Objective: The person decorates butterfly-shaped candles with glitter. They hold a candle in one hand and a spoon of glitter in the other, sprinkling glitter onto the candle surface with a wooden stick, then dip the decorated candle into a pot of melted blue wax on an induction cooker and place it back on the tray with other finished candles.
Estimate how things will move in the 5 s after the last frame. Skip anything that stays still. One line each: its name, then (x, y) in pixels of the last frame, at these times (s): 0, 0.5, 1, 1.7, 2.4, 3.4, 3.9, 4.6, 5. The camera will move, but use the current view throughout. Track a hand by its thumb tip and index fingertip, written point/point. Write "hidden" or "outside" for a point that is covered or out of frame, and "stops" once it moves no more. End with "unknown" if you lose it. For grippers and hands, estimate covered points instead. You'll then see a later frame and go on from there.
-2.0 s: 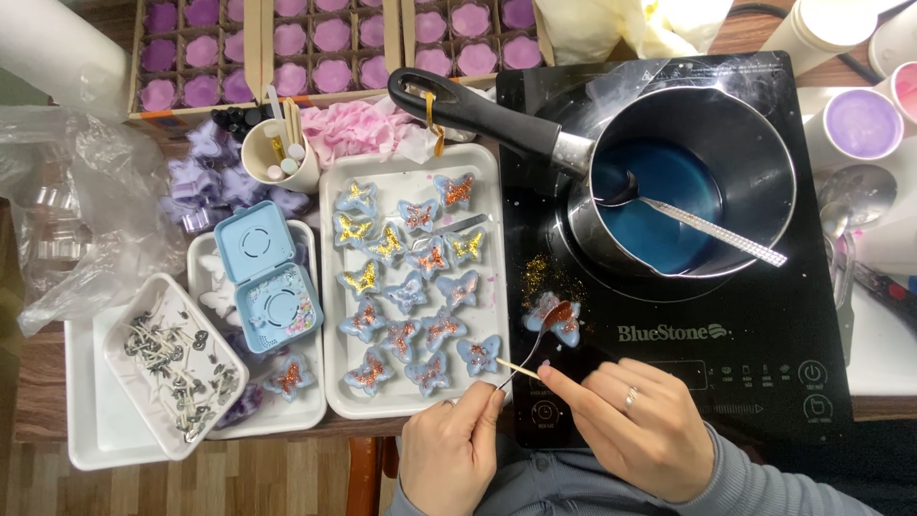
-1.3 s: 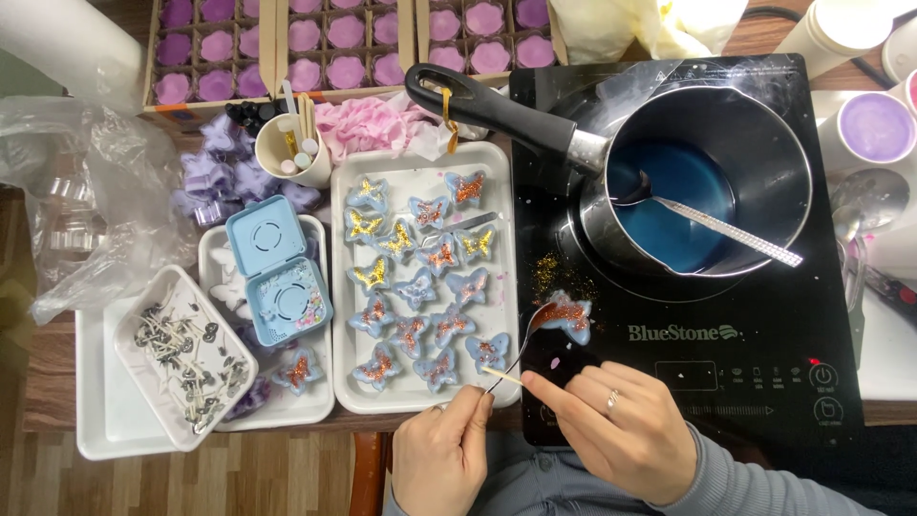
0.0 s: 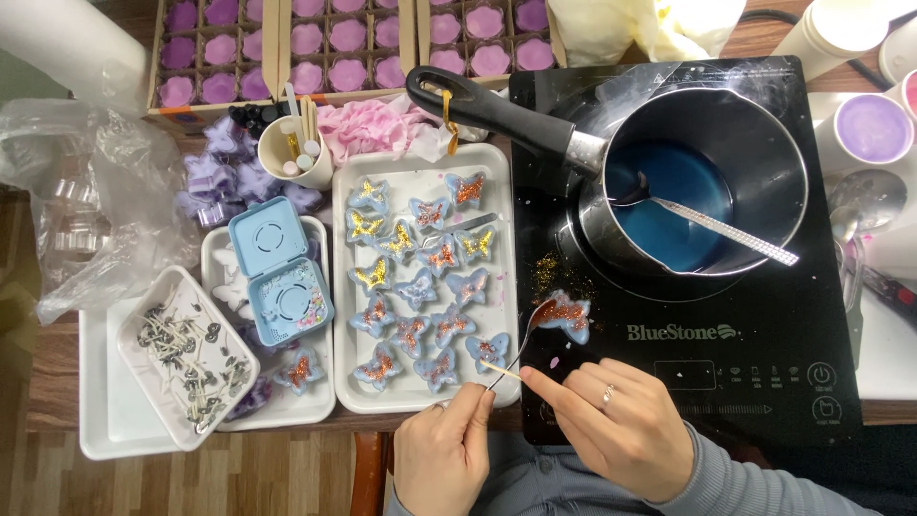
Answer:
small metal glitter spoon: (520, 353) (535, 354) (534, 357) (540, 367) (545, 371) (521, 342) (512, 317) (517, 301) (508, 303)
wooden craft stick: (506, 373) (528, 373) (529, 380) (536, 387) (543, 389) (669, 354) (586, 323) (594, 365) (589, 365)
left hand: (488, 395)/(480, 406) (502, 395)/(496, 399) (499, 398)/(493, 407) (504, 406)/(496, 419) (507, 409)/(497, 424) (501, 385)/(504, 417) (501, 356)/(499, 377) (542, 362)/(513, 326) (521, 348)/(489, 349)
right hand: (557, 405)/(529, 363) (576, 404)/(554, 362) (583, 412)/(556, 371) (593, 420)/(564, 378) (593, 423)/(566, 379) (683, 361)/(678, 333) (569, 351)/(584, 282) (570, 375)/(578, 314) (576, 374)/(579, 314)

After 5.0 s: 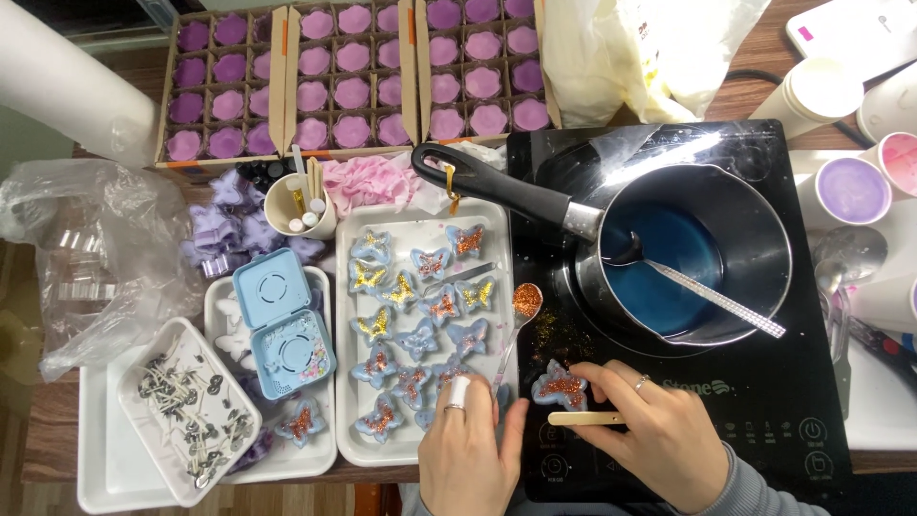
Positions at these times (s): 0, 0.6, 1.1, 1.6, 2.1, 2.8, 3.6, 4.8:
blue butterfly candle with copper glitter: (560, 387) (554, 392) (538, 392) (535, 387) (540, 386) (539, 386) (546, 392) (661, 388)
small metal glitter spoon: (507, 355) (455, 367) (427, 393) (458, 403) (465, 409) (462, 406) stops
wooden craft stick: (586, 419) (585, 420) (578, 419) (575, 412) (579, 409) (577, 408) (584, 414) (808, 361)
left hand: (520, 401)/(489, 402) (456, 401)/(448, 413) (427, 420)/(425, 437) (454, 431)/(449, 432) (461, 436)/(457, 438) (460, 436)/(442, 433) (474, 440)/(440, 423) (648, 435)/(600, 366)
right hand: (574, 427)/(576, 367) (563, 431)/(573, 368) (559, 429)/(562, 365) (554, 421)/(562, 361) (557, 417)/(568, 361) (556, 418)/(566, 361) (564, 424)/(569, 363) (761, 340)/(787, 312)

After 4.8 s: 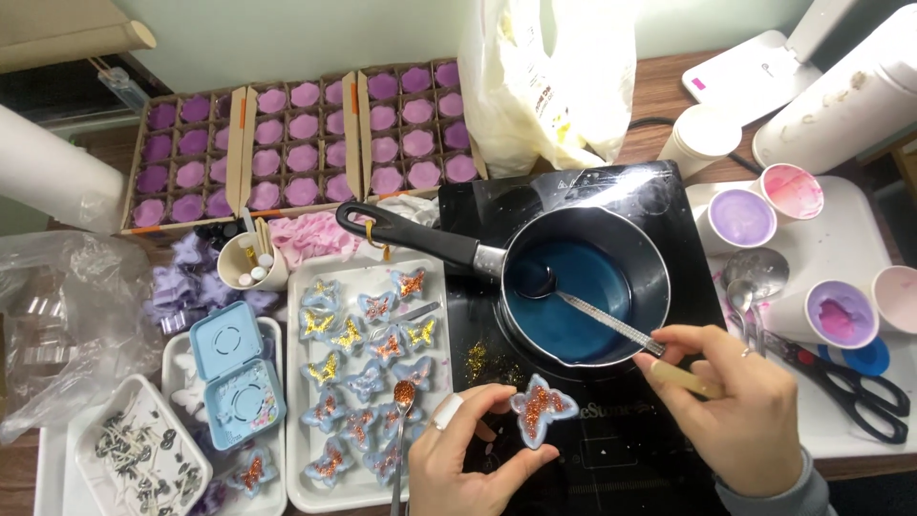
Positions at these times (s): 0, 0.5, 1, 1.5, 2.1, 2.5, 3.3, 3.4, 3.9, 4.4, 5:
blue butterfly candle with copper glitter: (542, 409) (531, 397) (516, 364) (540, 306) (539, 306) (549, 300) (551, 315) (552, 317) (550, 320) (535, 317) (523, 316)
wooden craft stick: (682, 378) (667, 349) (766, 365) (885, 385) (852, 454) (867, 454) (866, 379) (864, 380) (844, 375) (800, 368) (798, 369)
large metal spoon with textured handle: (592, 311) (597, 302) (641, 290) (678, 300) (667, 329) (676, 323) (687, 293) (685, 294) (677, 296) (653, 301) (652, 299)
left hand: (552, 455)/(510, 392) (543, 441)/(500, 381) (530, 406)/(486, 351) (559, 338)/(514, 289) (567, 334)/(519, 286) (567, 335)/(519, 288) (558, 356)/(518, 303) (556, 356)/(519, 302) (548, 356)/(520, 301) (535, 350)/(507, 298) (526, 345)/(504, 292)
right hand: (645, 361)/(663, 334) (627, 329)/(626, 301) (723, 312)/(713, 295) (795, 325)/(788, 309) (765, 370)/(771, 360) (782, 363)/(786, 365) (784, 319)/(783, 319) (780, 320)/(778, 306) (762, 320)/(763, 311) (730, 320)/(730, 309) (730, 319)/(728, 311)

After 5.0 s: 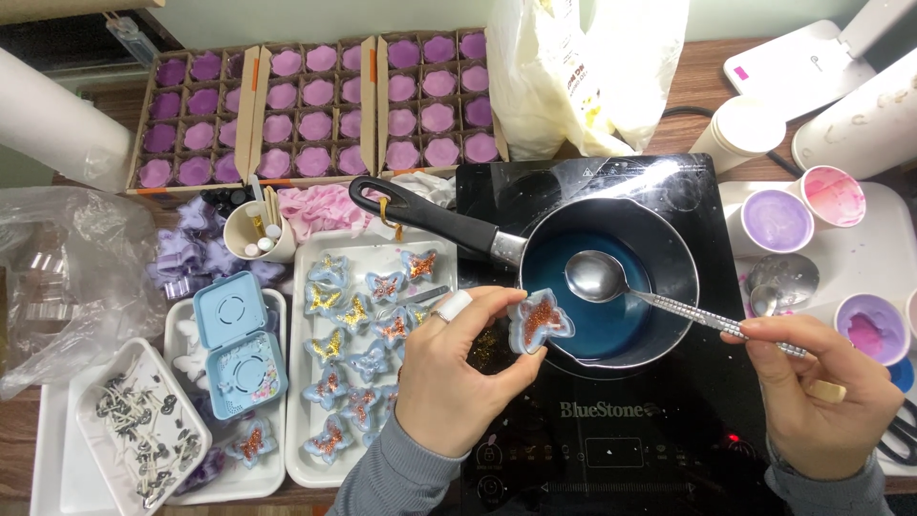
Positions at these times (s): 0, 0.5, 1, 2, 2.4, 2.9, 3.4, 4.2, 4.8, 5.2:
blue butterfly candle with copper glitter: (539, 320) (537, 317) (537, 316) (549, 325) (545, 318) (547, 318) (543, 316) (531, 308) (525, 315) (519, 319)
wooden craft stick: (825, 391) (822, 392) (824, 391) (825, 394) (820, 390) (824, 391) (823, 388) (819, 382) (813, 381) (801, 378)
left hand: (539, 351)/(520, 294) (540, 348)/(515, 293) (544, 351)/(513, 295) (545, 364)/(518, 303) (539, 354)/(519, 296) (545, 360)/(518, 294) (542, 355)/(515, 291) (520, 341)/(504, 283) (520, 348)/(498, 294) (515, 350)/(505, 291)
right hand: (755, 333)/(754, 324) (751, 336)/(752, 317) (752, 333)/(752, 322) (753, 336)/(757, 316) (751, 333)/(752, 316) (755, 330)/(755, 315) (754, 330)/(754, 316) (751, 328)/(750, 317) (745, 326)/(744, 317) (737, 323)/(737, 310)

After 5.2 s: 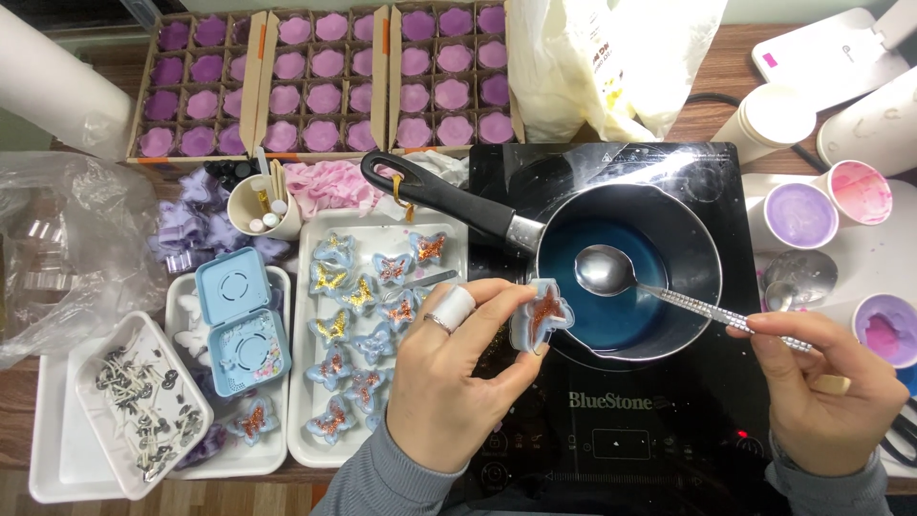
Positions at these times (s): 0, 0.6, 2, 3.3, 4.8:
blue butterfly candle with copper glitter: (542, 315) (537, 310) (495, 375) (344, 346) (337, 286)
wooden craft stick: (828, 384) (828, 383) (738, 415) (388, 361) (372, 295)
large metal spoon with textured handle: (683, 301) (683, 299) (624, 303) (620, 292) (620, 292)
left hand: (536, 347)/(529, 286) (533, 341)/(523, 289) (493, 423)/(465, 354) (336, 380)/(324, 326) (351, 319)/(315, 266)
right hand: (761, 325)/(762, 312) (760, 325)/(762, 311) (674, 371)/(694, 355) (369, 379)/(360, 316) (346, 312)/(363, 274)

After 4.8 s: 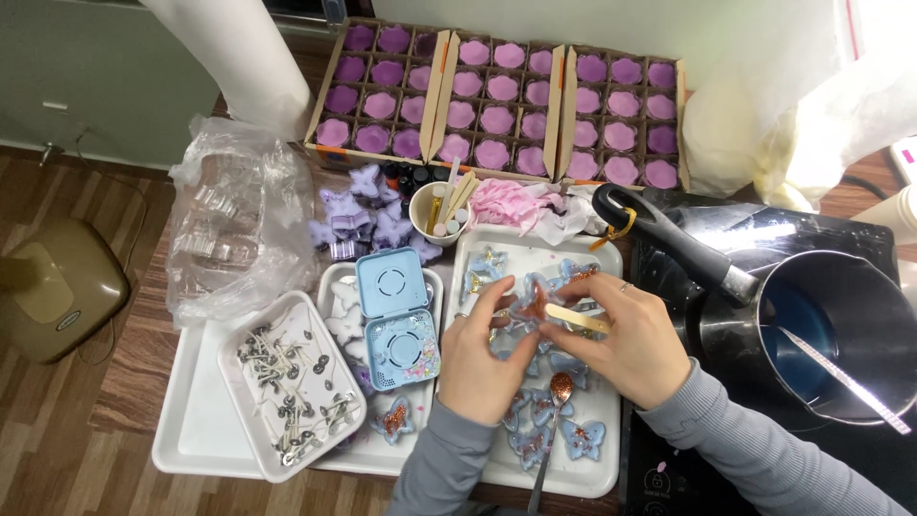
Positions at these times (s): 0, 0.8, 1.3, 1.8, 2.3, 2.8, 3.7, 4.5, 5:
blue butterfly candle with copper glitter: (532, 302) (531, 315) (539, 319) (614, 365) (762, 393) (780, 382) (786, 369) (805, 338) (818, 336)
wooden craft stick: (576, 318) (583, 324) (586, 338) (713, 407) outside outside hidden hidden hidden
large metal spoon with textured handle: (822, 361) (822, 361) (822, 361) (822, 361) (822, 361) (805, 368) (824, 333) outside (880, 407)
left hand: (535, 337)/(509, 278) (538, 343)/(522, 285) (544, 344)/(521, 290) (616, 402)/(586, 332) (761, 430)/(735, 361) (781, 419)/(753, 358) (793, 406)/(757, 340) (820, 378)/(774, 317) (835, 375)/(788, 310)
right hand: (546, 331)/(564, 295) (553, 348)/(553, 288) (561, 350)/(563, 292) (653, 414)/(666, 330) (907, 393)/outside (861, 443)/(881, 414) outside outside outside

